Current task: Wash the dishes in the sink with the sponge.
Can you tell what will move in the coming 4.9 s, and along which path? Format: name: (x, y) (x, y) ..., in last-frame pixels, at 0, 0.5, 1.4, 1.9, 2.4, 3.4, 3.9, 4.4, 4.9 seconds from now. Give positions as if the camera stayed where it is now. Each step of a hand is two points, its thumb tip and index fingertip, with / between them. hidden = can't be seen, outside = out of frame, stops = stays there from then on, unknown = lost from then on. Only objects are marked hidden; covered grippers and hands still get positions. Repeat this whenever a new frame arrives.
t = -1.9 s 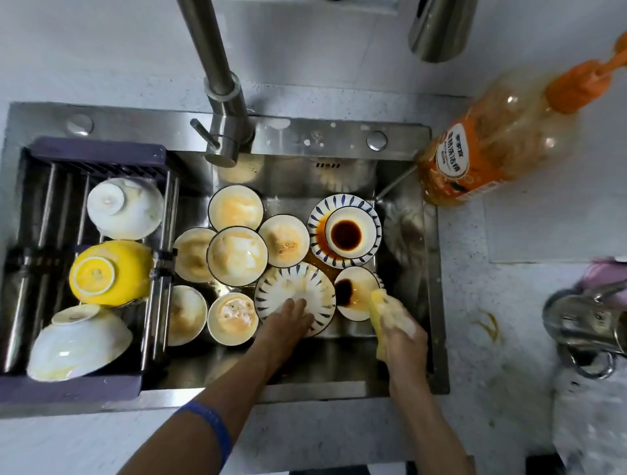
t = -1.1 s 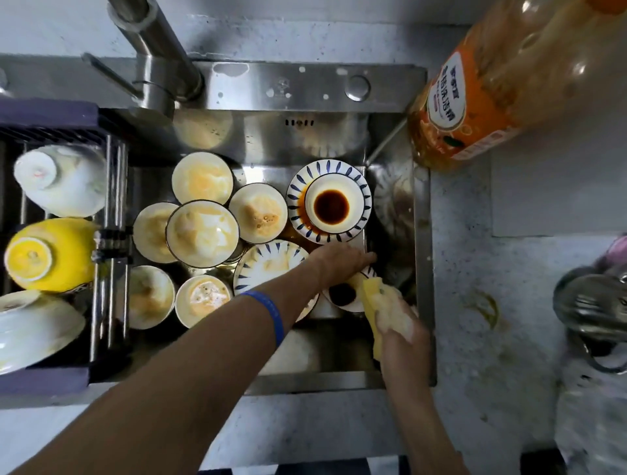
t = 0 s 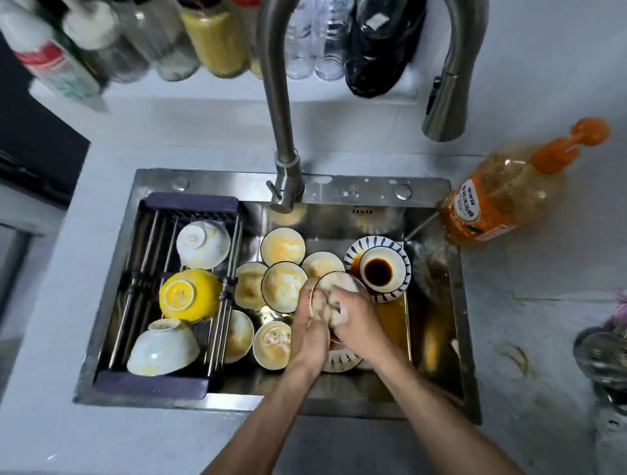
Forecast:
yellow and green sponge: (328, 306) (323, 319) (317, 318) (382, 317) (375, 329) (408, 332) (439, 331) (346, 296) (306, 299)
blue-striped small bowl: (338, 294) (326, 301) (326, 280) (332, 318) (330, 333) stops
small white bowl with dark rim: (381, 269) (381, 269) (381, 269) (381, 269) (381, 269) (386, 276) (402, 293) (363, 278) (298, 277)
left hand: (319, 288)/(324, 273) (306, 298)/(321, 274) (317, 256)/(318, 247) (325, 310)/(330, 301) (340, 363)/(347, 350) (369, 277)/(366, 266) (380, 307)/(394, 275) (339, 264)/(346, 261) (285, 268)/(296, 254)
right hand: (335, 317)/(323, 302) (320, 367)/(303, 336) (313, 345)/(304, 311) (357, 298)/(359, 300) (366, 335)/(364, 320) (407, 328)/(409, 315) (429, 334)/(437, 320) (351, 309)/(334, 294) (291, 333)/(280, 288)

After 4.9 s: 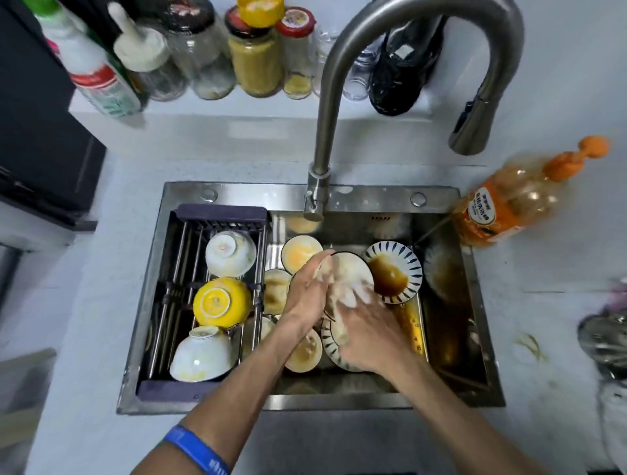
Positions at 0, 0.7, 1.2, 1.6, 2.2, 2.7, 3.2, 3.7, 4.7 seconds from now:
yellow and green sponge: (345, 299) (340, 305) (348, 302) (384, 284) (395, 301) (442, 316) (440, 309) (448, 312) (364, 259)
small white bowl with dark rim: (347, 277) (345, 270) (362, 260) (354, 274) (382, 298) (414, 319) (416, 332) stops
blue-striped white plate: (392, 271) (392, 271) (392, 271) (392, 271) (392, 271) (392, 271) (390, 270) (399, 249) (350, 264)
left hand: (326, 271)/(339, 257) (322, 269)/(329, 242) (333, 259)/(339, 235) (338, 255)/(353, 265) (393, 326)/(396, 311) (445, 356)/(422, 341) (384, 291)/(370, 289) (390, 278)/(388, 262) (316, 254)/(310, 242)
right hand: (334, 331)/(320, 290) (340, 328)/(329, 307) (350, 318)/(333, 293) (349, 304)/(354, 276) (396, 312)/(384, 289) (438, 321)/(431, 307) (433, 316)/(427, 300) (441, 323)/(436, 297) (359, 275)/(339, 246)

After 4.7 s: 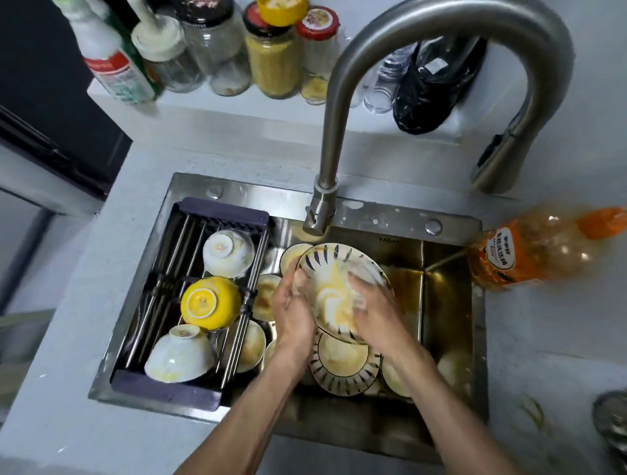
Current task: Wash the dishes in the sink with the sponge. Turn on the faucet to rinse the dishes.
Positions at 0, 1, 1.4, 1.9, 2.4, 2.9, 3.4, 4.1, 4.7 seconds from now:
yellow and green sponge: (357, 289) (342, 332) (366, 319) (423, 353) (357, 303) (381, 243) (367, 221) stops
blue-striped white plate: (341, 291) (336, 296) (345, 286) (369, 318) (352, 308) (331, 284) (331, 293) (327, 328) (333, 337)
curved steel faucet spout: (456, 18) (456, 18) (456, 18) (456, 18) (456, 18) (456, 18) (456, 18) (359, 138) (354, 108)
left hand: (305, 275)/(303, 260) (300, 291)/(301, 266) (355, 279)/(338, 268) (353, 312)/(345, 305) (349, 326)/(352, 298) (322, 314)/(332, 287) (321, 330)/(344, 304) (293, 405)/(346, 366) (303, 284)/(307, 272)
right hand: (349, 305)/(333, 269) (336, 348)/(326, 311) (353, 327)/(350, 300) (390, 328)/(389, 324) (344, 303)/(341, 279) (372, 259)/(376, 225) (410, 268)/(432, 230) (383, 351)/(373, 260) (362, 347)/(358, 343)

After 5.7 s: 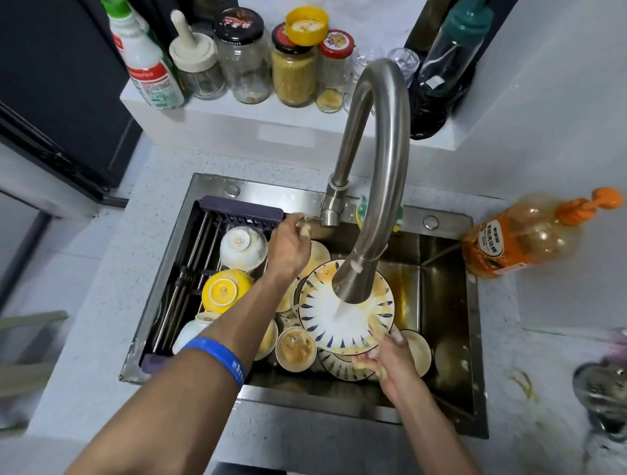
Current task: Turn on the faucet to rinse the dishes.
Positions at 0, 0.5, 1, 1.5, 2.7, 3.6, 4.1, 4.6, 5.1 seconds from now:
blue-striped white plate: (346, 307) (342, 320) (300, 304) (338, 312) (355, 297) (331, 295) (348, 304) (339, 315) (325, 313)
left hand: (304, 236)/(307, 230) (307, 318)/(314, 315) (270, 301)/(273, 282) (311, 317)/(316, 312) (326, 311)/(329, 308) (305, 304)/(312, 290) (322, 315)/(326, 308) (302, 301)/(313, 306) (296, 295)/(307, 301)
right hand: (366, 322)/(367, 316) (372, 322)/(371, 317) (319, 290)/(329, 293) (371, 300)/(364, 282) (384, 297)/(387, 284) (343, 304)/(348, 301) (376, 312)/(376, 294) (312, 310)/(319, 286) (302, 315)/(304, 287)

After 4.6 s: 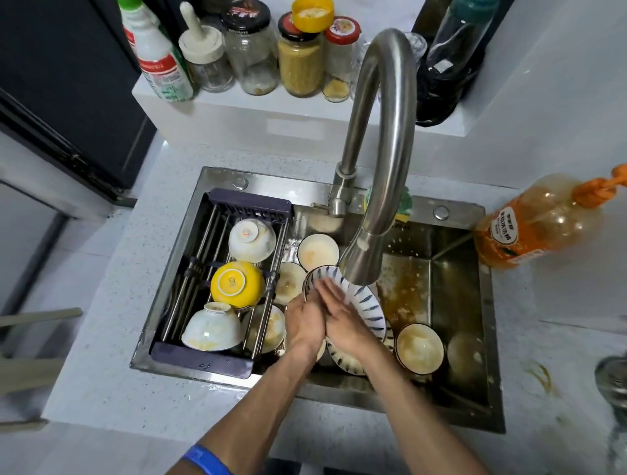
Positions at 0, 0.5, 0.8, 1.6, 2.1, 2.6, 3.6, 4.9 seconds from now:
blue-striped white plate: (348, 304) (334, 302) (329, 288) (329, 293) (357, 284) (346, 286) (351, 301) (349, 296)
left hand: (310, 289)/(321, 293) (305, 283)/(315, 289) (300, 274)/(305, 275) (302, 286)/(310, 281) (330, 295)/(332, 289) (322, 293)/(321, 283) (365, 313)/(365, 286) (321, 294)/(329, 289)
right hand: (321, 299)/(327, 276) (311, 304)/(312, 277) (315, 294)/(317, 271) (333, 296)/(336, 277) (397, 291)/(387, 282) (368, 304)/(369, 296) (376, 310)/(372, 306) (386, 295)/(383, 292)

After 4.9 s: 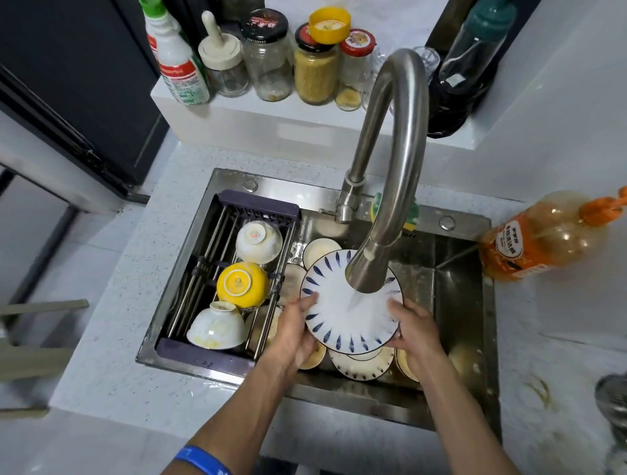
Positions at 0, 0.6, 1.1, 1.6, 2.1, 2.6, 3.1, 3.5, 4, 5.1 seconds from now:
blue-striped white plate: (351, 302) (361, 305) (311, 283) (348, 299) (354, 296) (361, 289) (351, 297) (360, 287) (338, 296) (335, 296)
left hand: (324, 299)/(332, 293) (342, 311)/(350, 304) (321, 306)/(322, 298) (332, 295)/(332, 287) (330, 283)/(333, 289) (337, 276)/(354, 287) (320, 290)/(327, 285) (331, 288)/(333, 288) (304, 294)/(313, 283) (308, 303)/(315, 298)
right hand: (387, 302)/(385, 299) (384, 306)/(387, 281) (325, 266)/(327, 276) (382, 277)/(384, 280) (373, 294)/(377, 281) (342, 324)/(329, 300) (380, 303)/(379, 295) (384, 307)/(389, 288) (369, 299)/(366, 301) (366, 306)/(363, 302)

